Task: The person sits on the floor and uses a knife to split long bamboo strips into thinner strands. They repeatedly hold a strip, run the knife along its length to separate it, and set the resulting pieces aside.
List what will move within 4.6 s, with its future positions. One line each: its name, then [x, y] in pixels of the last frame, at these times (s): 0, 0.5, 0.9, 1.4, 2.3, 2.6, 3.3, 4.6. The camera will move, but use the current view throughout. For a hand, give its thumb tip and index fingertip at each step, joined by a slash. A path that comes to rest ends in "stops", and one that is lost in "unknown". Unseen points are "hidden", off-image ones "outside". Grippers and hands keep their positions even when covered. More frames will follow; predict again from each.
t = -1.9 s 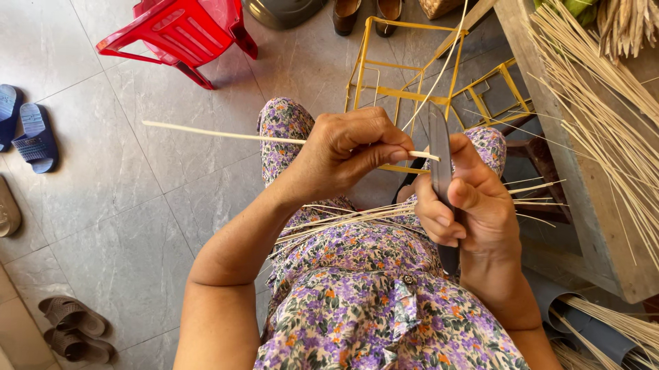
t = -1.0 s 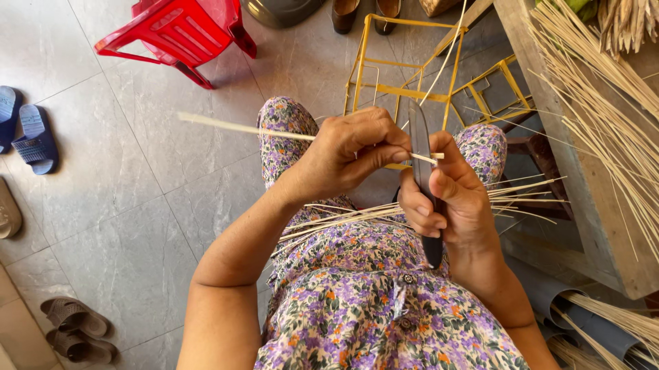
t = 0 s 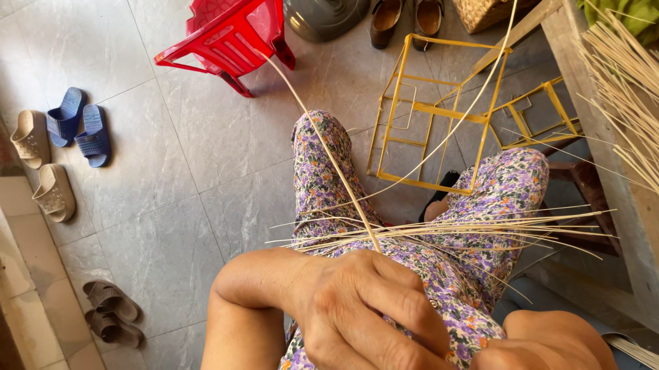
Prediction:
knife with black and red handle: [532, 265] [580, 306] [619, 169] [461, 211] [505, 156] [438, 171] [477, 138] [438, 137]
long pale bamboo strip: [345, 185] [320, 195] [393, 168] [432, 168] [458, 113] [453, 127] [443, 99] [444, 93]
left hand: [400, 352]/[402, 363] [414, 308]/[415, 281] [390, 173]/[387, 166] [419, 173]/[411, 166] [409, 123]/[406, 123] [405, 130]/[410, 126] [411, 100]/[414, 100] [409, 94]/[410, 94]
right hand: outside/[510, 355] [609, 312]/[585, 289] outside/[633, 142] [471, 217]/[463, 157] [510, 150]/[495, 110] [440, 153]/[427, 128] [483, 118]/[470, 95] [437, 112]/[425, 92]

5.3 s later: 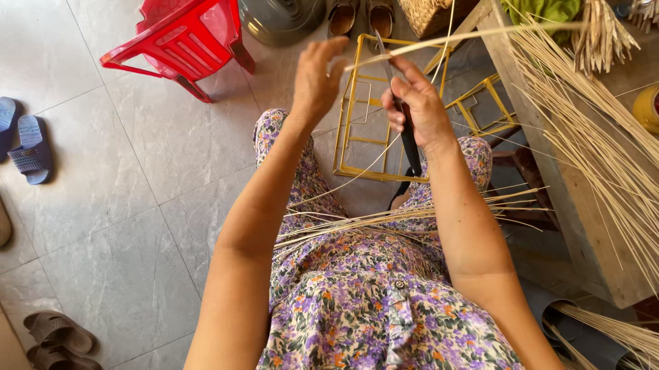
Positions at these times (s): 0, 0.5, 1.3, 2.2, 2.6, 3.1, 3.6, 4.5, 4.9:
knife with black and red handle: [399, 103] [373, 90] [429, 74] [546, 86] [405, 192] [535, 142] [633, 206] [575, 180] [583, 177]
long pale bamboo strip: [432, 43] [378, 128] [347, 150] [303, 155] [366, 164] [511, 162] [614, 199] [566, 173] [573, 169]
thin split bamboo strand: hidden hidden hidden hidden hidden [304, 129] [292, 78] [426, 106] [452, 101]
long curved bamboo strand: [391, 144] [391, 144] [391, 144] [391, 144] [391, 144] [391, 144] [391, 144] [416, 126] [439, 100]
left hand: [348, 53]/[345, 38] [361, 89]/[361, 103] [357, 140]/[365, 149] [309, 151]/[324, 157] [356, 98]/[362, 104] [332, 79]/[336, 75] [335, 51]/[337, 41] [409, 122]/[416, 109] [440, 121]/[446, 100]
right hand: [396, 80]/[388, 55] [365, 91]/[362, 63] [418, 69]/[442, 31] [554, 55]/[554, 43] [385, 145]/[373, 154] [534, 124]/[514, 128] outside/[657, 199] [599, 157]/[585, 149] [596, 155]/[583, 147]

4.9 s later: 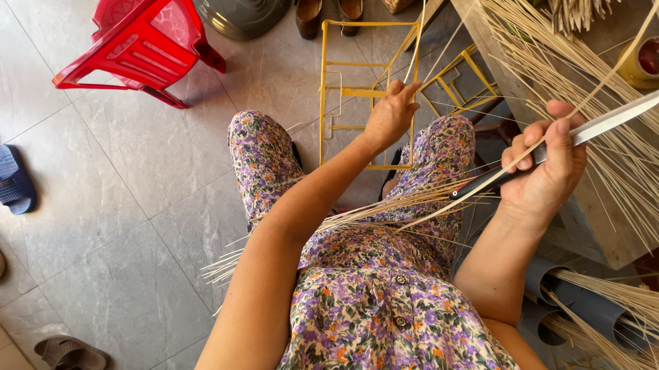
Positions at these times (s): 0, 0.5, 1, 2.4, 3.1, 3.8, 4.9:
knife with black and red handle: [556, 146] [468, 155] [473, 146] [417, 190] [396, 199] [393, 197] [367, 202]
long pale bamboo strip: [546, 139] [440, 119] [284, 87] [384, 125] [382, 144] [384, 148] [342, 152]
thin split bamboo strand: [422, 82] [383, 127] stops
long curved bamboo strand: [404, 84] [361, 137] [361, 137] [361, 137] [361, 137] [361, 137] hidden
left hand: [414, 104]/[417, 82] [397, 84]/[411, 60] [122, 72]/[126, 32] [355, 160]/[359, 109] [363, 172]/[373, 130] [371, 167]/[377, 139] [349, 135]/[331, 131]
right hand: [566, 122]/[554, 115] [446, 152]/[437, 149] [457, 145]/[458, 139] [429, 180]/[411, 119] [404, 186]/[392, 137] [405, 183]/[390, 138] [357, 161]/[348, 134]

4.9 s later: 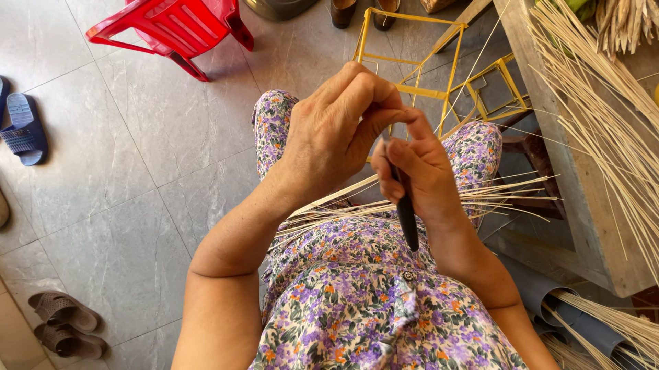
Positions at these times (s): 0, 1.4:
knife with black and red handle: [398, 185] [380, 145]
long pale bamboo strip: [386, 128] [370, 74]
left hand: [402, 109]/[387, 100] [370, 73]/[370, 69]
right hand: [397, 141]/[388, 114] [375, 104]/[365, 96]

